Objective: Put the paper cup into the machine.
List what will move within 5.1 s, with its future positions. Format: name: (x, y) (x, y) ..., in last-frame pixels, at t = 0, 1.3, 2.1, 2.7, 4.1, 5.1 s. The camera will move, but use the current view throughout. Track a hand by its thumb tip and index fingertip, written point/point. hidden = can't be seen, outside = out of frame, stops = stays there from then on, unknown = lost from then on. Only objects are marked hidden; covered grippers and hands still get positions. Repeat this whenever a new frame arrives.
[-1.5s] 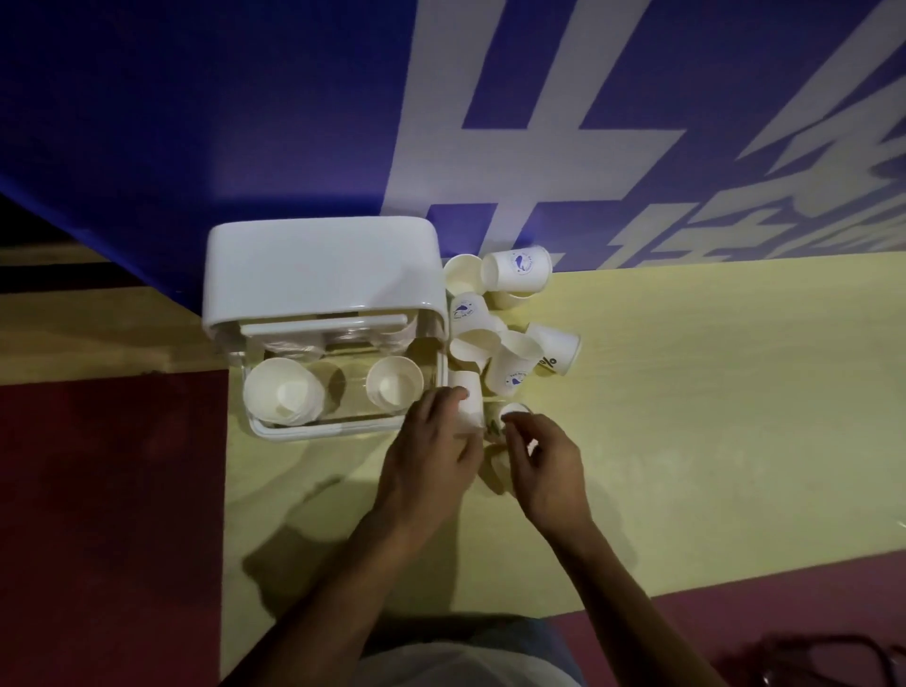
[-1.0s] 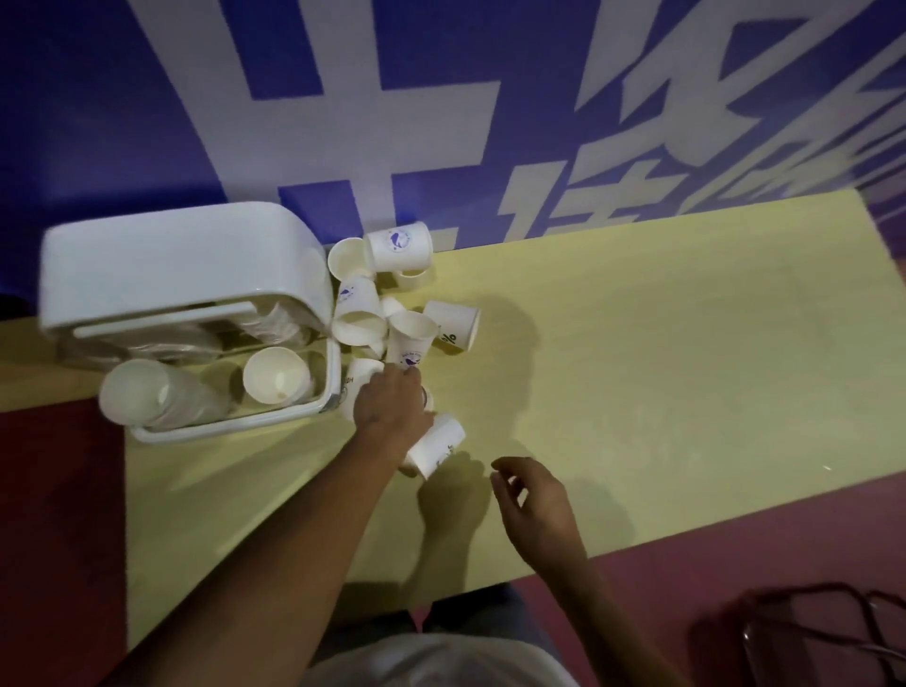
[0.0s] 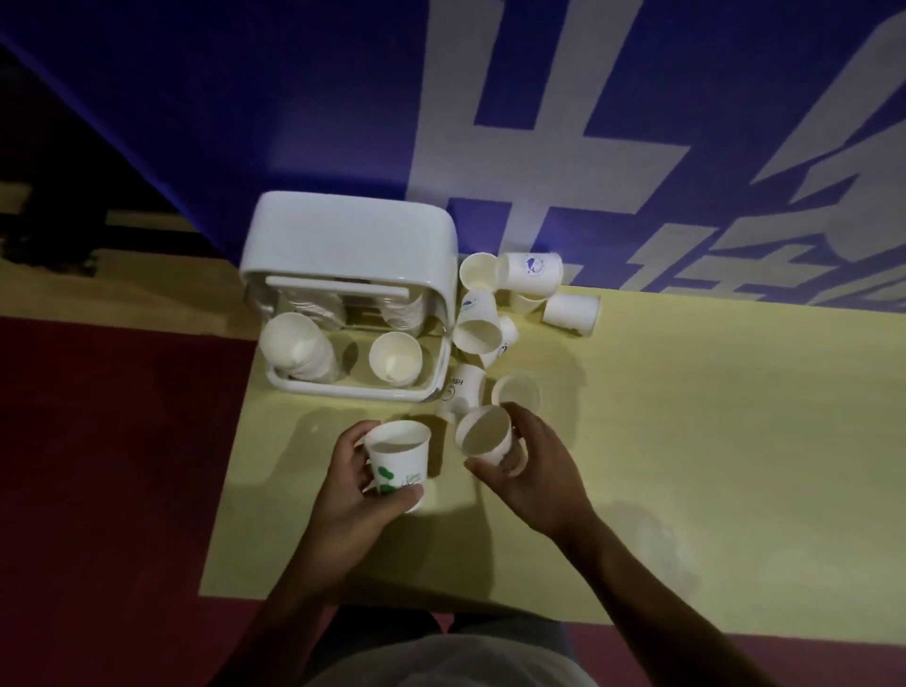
paper cup with green leaf print: (398, 462) (341, 382) (400, 361) (399, 358) hidden hidden
white paper cup with small dark print: (488, 438) (382, 351) hidden hidden hidden hidden
paper cup with blue logo: (515, 394) (515, 394) (515, 394) (515, 394) (389, 351) hidden
paper cup with percent sign: (572, 313) (572, 313) (572, 313) (572, 313) (569, 383) (395, 355)
left hand: (420, 495)/(385, 427) (356, 411)/(323, 345) (410, 384)/(384, 327) (543, 406)/(530, 348) (407, 365)/(370, 322) (365, 351)/(380, 332)
right hand: (469, 462)/(499, 406) (390, 354)/(415, 327) (405, 367)/(412, 341) (609, 455)/(591, 449) (562, 397)/(608, 366) (366, 378)/(399, 328)

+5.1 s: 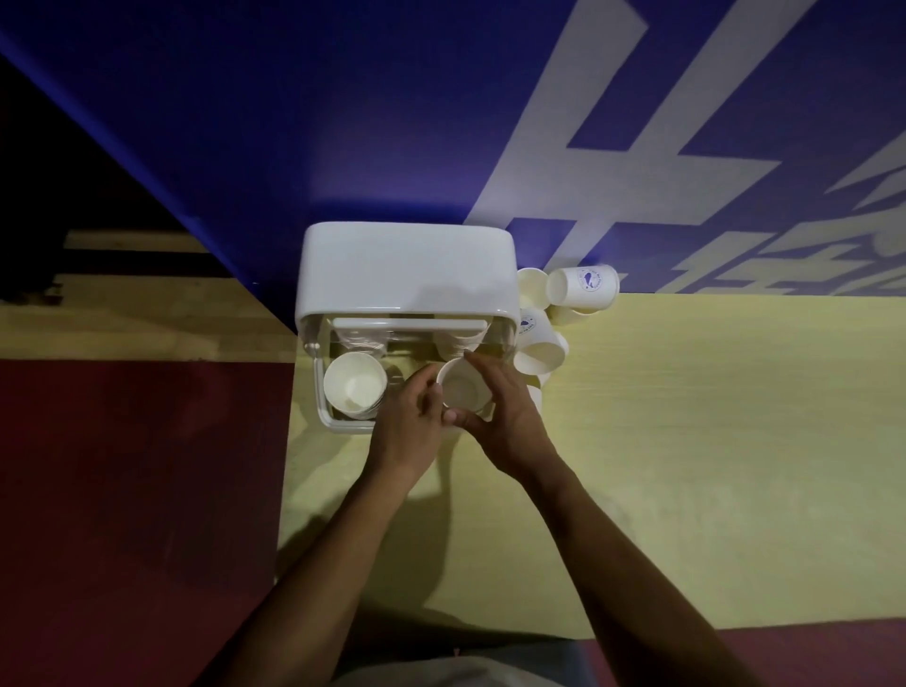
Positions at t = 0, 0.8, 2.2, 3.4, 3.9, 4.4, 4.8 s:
paper cup with blue logo: (582, 286) (582, 286) (527, 422) hidden hidden hidden hidden
white paper cup: (572, 314) hidden (595, 301) (490, 385) (468, 386) stops
paper cup with round blue logo: (537, 344) (537, 344) (537, 344) (537, 344) (537, 344) (537, 344) (558, 337)
left hand: (435, 386)/(444, 363) (623, 340)/(615, 291) (569, 444)/(519, 395) (454, 416)/(432, 357) (438, 395)/(452, 356) (475, 464)/(475, 457) (501, 484)/(494, 470)
right hand: (440, 416)/(465, 358) (593, 429)/(587, 425) (590, 319)/(613, 279) (476, 409)/(510, 353) (454, 410)/(472, 352) (555, 343)/(558, 376) (553, 343)/(548, 364)

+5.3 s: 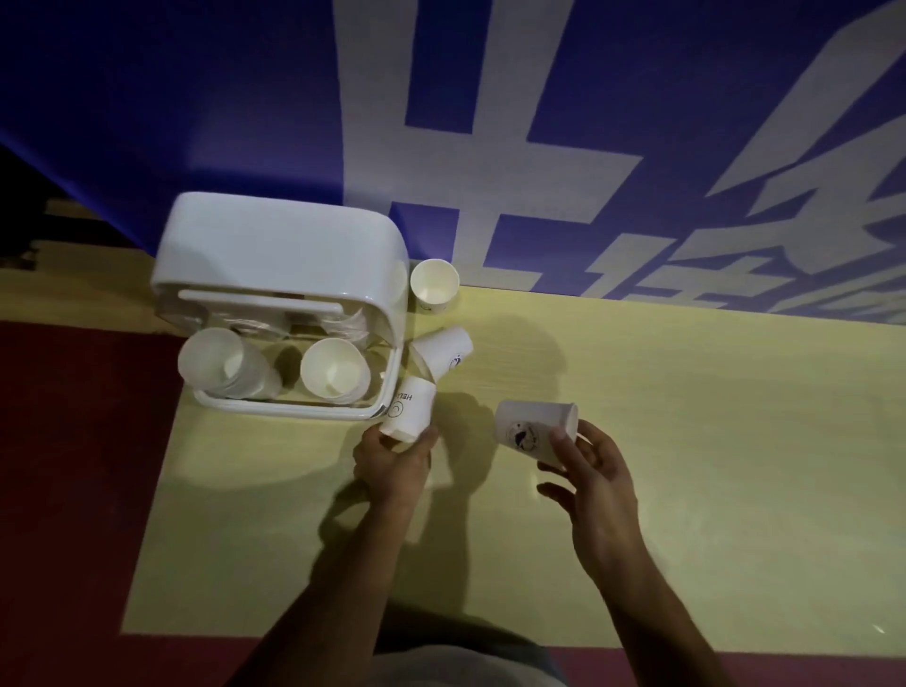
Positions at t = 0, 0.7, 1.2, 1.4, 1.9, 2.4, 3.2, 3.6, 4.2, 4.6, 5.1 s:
paper cup with round blue logo: (535, 429) (432, 417) (412, 407) (359, 366) (334, 369) (334, 370) (334, 370) (334, 370) hidden hidden hidden
paper cup with black lettering: (408, 409) (284, 376) (337, 372) (331, 370) hidden hidden hidden hidden hidden hidden hidden
white paper cup with blue emblem: (442, 351) (442, 351) (442, 351) (442, 351) (442, 351) (442, 351) (455, 351) (429, 441) (299, 364) (331, 365) hidden
paper cup with dark emblem: (435, 285) (435, 285) (435, 285) (435, 285) (435, 285) (435, 285) (435, 285) (428, 282) (470, 382) (397, 392) (323, 368)
left hand: (438, 425)/(398, 430) (313, 395)/(259, 346) (361, 398)/(330, 336) (362, 402)/(320, 333) (302, 362)/(313, 340) (368, 451)/(366, 423) (456, 384)/(437, 355) (454, 457)/(411, 416) (320, 391)/(273, 333) (348, 404)/(318, 320) (306, 398)/(295, 350)
right hand: (558, 435)/(565, 420) (452, 414)/(461, 397) (417, 408)/(461, 382) (335, 382)/(396, 337) (308, 388)/(347, 340) (427, 381)/(420, 375) (478, 323)/(490, 299) (404, 302)/(431, 259) (455, 388)/(505, 357) (367, 406)/(435, 361) (281, 393)/(329, 333)

